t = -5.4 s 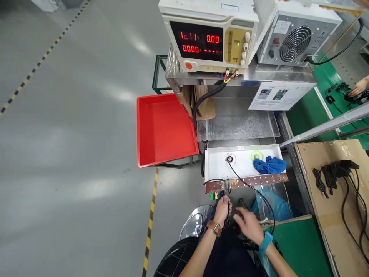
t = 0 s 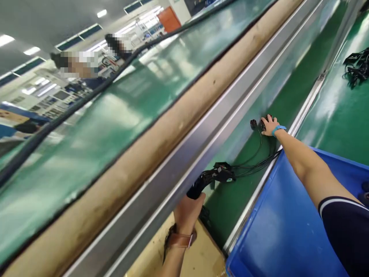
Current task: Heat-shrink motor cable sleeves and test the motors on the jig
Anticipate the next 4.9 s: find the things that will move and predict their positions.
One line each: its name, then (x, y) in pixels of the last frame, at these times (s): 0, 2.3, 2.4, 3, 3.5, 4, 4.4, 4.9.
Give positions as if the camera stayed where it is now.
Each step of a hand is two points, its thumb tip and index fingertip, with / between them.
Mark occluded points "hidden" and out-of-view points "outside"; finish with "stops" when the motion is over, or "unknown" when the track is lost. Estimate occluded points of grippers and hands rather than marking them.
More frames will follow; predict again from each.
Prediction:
bunch of motors with black cables: (242, 165) (237, 164) (236, 163) (229, 164) (248, 184) (310, 191) (307, 191) (301, 223)
left hand: (201, 192)/(193, 188) (236, 169)/(233, 152) (235, 167)/(235, 155) (227, 166)/(231, 158) (250, 182)/(255, 162) (301, 187)/(312, 183) (297, 187)/(297, 176) (260, 256)/(260, 250)
right hand: (262, 134)/(262, 119) (246, 170)/(235, 152) (243, 168)/(236, 154) (233, 166)/(232, 157) (287, 184)/(267, 163) (318, 198)/(312, 180) (314, 201)/(309, 172) (334, 218)/(327, 205)

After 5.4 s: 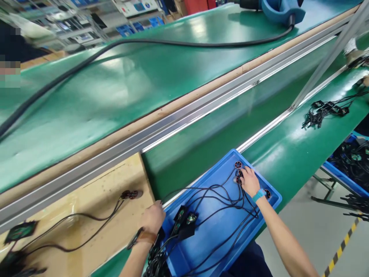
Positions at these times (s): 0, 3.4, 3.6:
bunch of motors with black cables: (226, 192) (217, 194) (217, 194)

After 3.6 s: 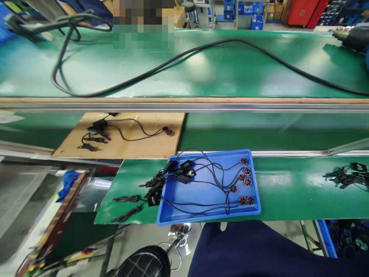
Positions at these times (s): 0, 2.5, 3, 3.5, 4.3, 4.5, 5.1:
blue heat gun: (357, 40) (272, 212) (269, 204) (269, 206) (260, 209) stops

